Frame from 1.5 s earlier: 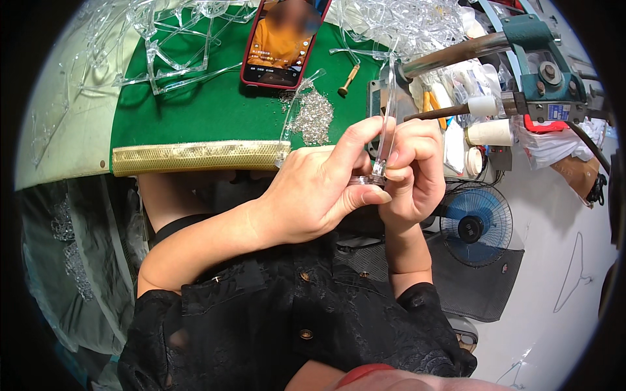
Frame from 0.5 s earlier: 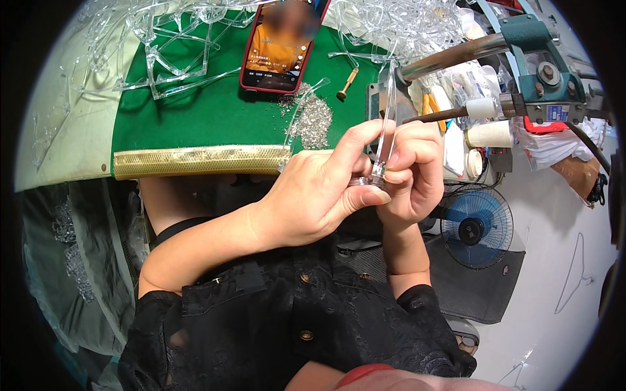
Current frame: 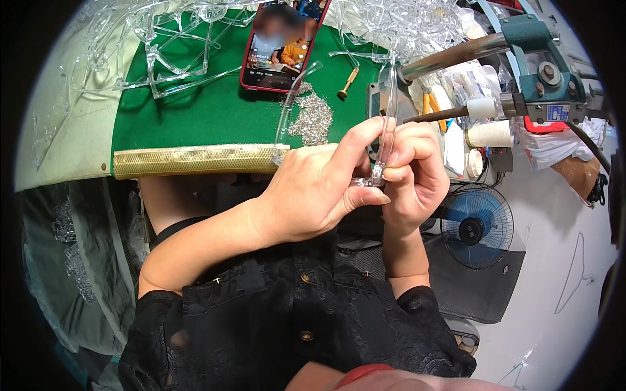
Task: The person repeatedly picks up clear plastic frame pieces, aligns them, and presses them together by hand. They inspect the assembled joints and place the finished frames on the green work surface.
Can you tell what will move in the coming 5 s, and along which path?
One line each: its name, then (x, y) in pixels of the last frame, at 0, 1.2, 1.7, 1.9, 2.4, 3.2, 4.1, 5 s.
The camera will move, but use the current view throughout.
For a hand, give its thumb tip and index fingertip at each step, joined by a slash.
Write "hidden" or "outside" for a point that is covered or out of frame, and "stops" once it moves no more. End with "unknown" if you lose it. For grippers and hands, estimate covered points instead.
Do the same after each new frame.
clear plastic glasses frame: (362, 168) (460, 118) (455, 111) (455, 114) (359, 140) hidden hidden hidden
clear plastic glasses frame: hidden hidden hidden hidden hidden hidden (37, 124) (233, 166)
dark metal press lever: (591, 147) (591, 147) (591, 147) (581, 155) (581, 128) hidden hidden hidden
left hand: (386, 202)/(375, 117) (443, 135)/(432, 129) (454, 130)/(441, 127) (456, 133)/(443, 130) (359, 150)/(356, 141) (64, 85)/(77, 60) unknown
right hand: (387, 164)/(388, 158) (480, 120)/(477, 119) (568, 163)/(569, 138) (588, 199)/(594, 172) (527, 152)/(542, 145) (391, 147)/(395, 146) (348, 151)/(347, 146) (343, 148)/(343, 142)

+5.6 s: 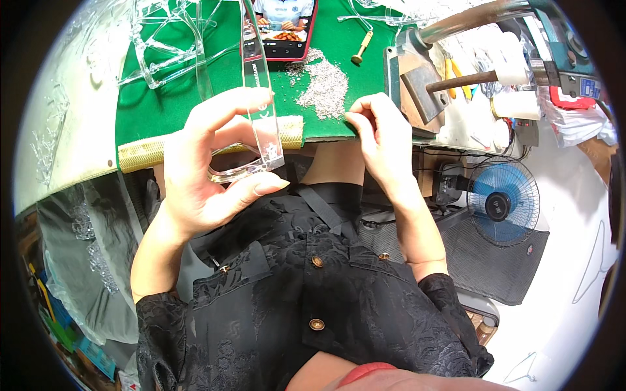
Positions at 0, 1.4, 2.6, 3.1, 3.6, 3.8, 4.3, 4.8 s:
clear plastic glasses frame: (249, 152) (254, 153) (261, 160) (262, 171) (383, 166) (385, 163) (377, 163) (377, 164)
left hand: (281, 192)/(244, 84) (285, 201)/(258, 95) (290, 217)/(263, 104) (294, 227)/(267, 115) (382, 201)/(397, 111) (387, 194)/(405, 109) (382, 185)/(400, 103) (385, 189)/(400, 107)
right hand: (353, 114)/(358, 114) (354, 146)/(359, 118) (352, 121)/(359, 115) (357, 123)/(358, 122) (402, 178)/(415, 155) (401, 172)/(419, 150) (395, 155)/(412, 145) (393, 156)/(411, 146)

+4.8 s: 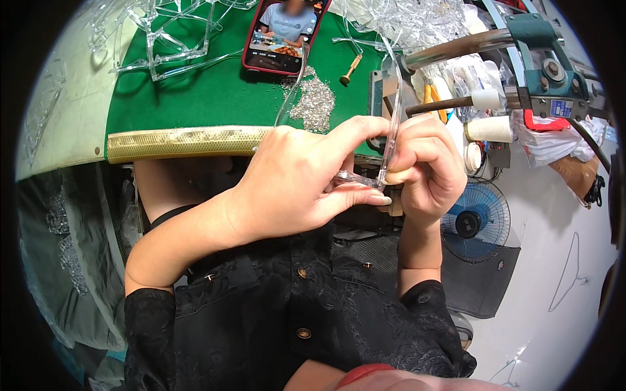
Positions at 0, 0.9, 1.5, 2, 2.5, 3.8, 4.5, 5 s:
clear plastic glasses frame: (362, 173) (363, 169) (363, 164) (370, 161) (399, 143) (465, 98) (411, 149) (119, 209)
left hand: (366, 197)/(385, 124) (370, 200)/(381, 121) (373, 195)/(383, 120) (368, 189)/(385, 121) (396, 172)/(419, 103) (456, 117)/(458, 112) (371, 168)/(422, 138) (56, 190)/(62, 122)
right hand: (377, 167)/(393, 158) (386, 166)/(395, 154) (382, 169)/(395, 153) (377, 167)/(413, 143) (412, 137)/(425, 128) (587, 180)/(589, 157) (430, 133)/(439, 119) (333, 160)/(337, 135)

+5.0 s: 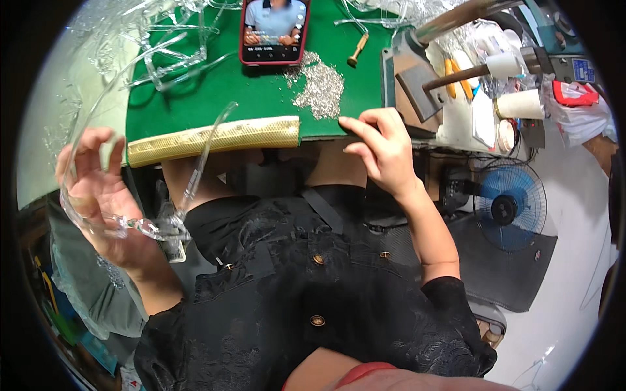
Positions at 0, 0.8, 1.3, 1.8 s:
clear plastic glasses frame: (132, 210) (213, 178) (228, 167) (261, 158)
left hand: (77, 200)/(77, 146) (245, 225)/(205, 109) (236, 210)/(215, 93) (280, 201)/(262, 82)
right hand: (348, 149)/(349, 122) (344, 121)/(350, 115) (347, 117)/(348, 116) (349, 117)/(353, 114)

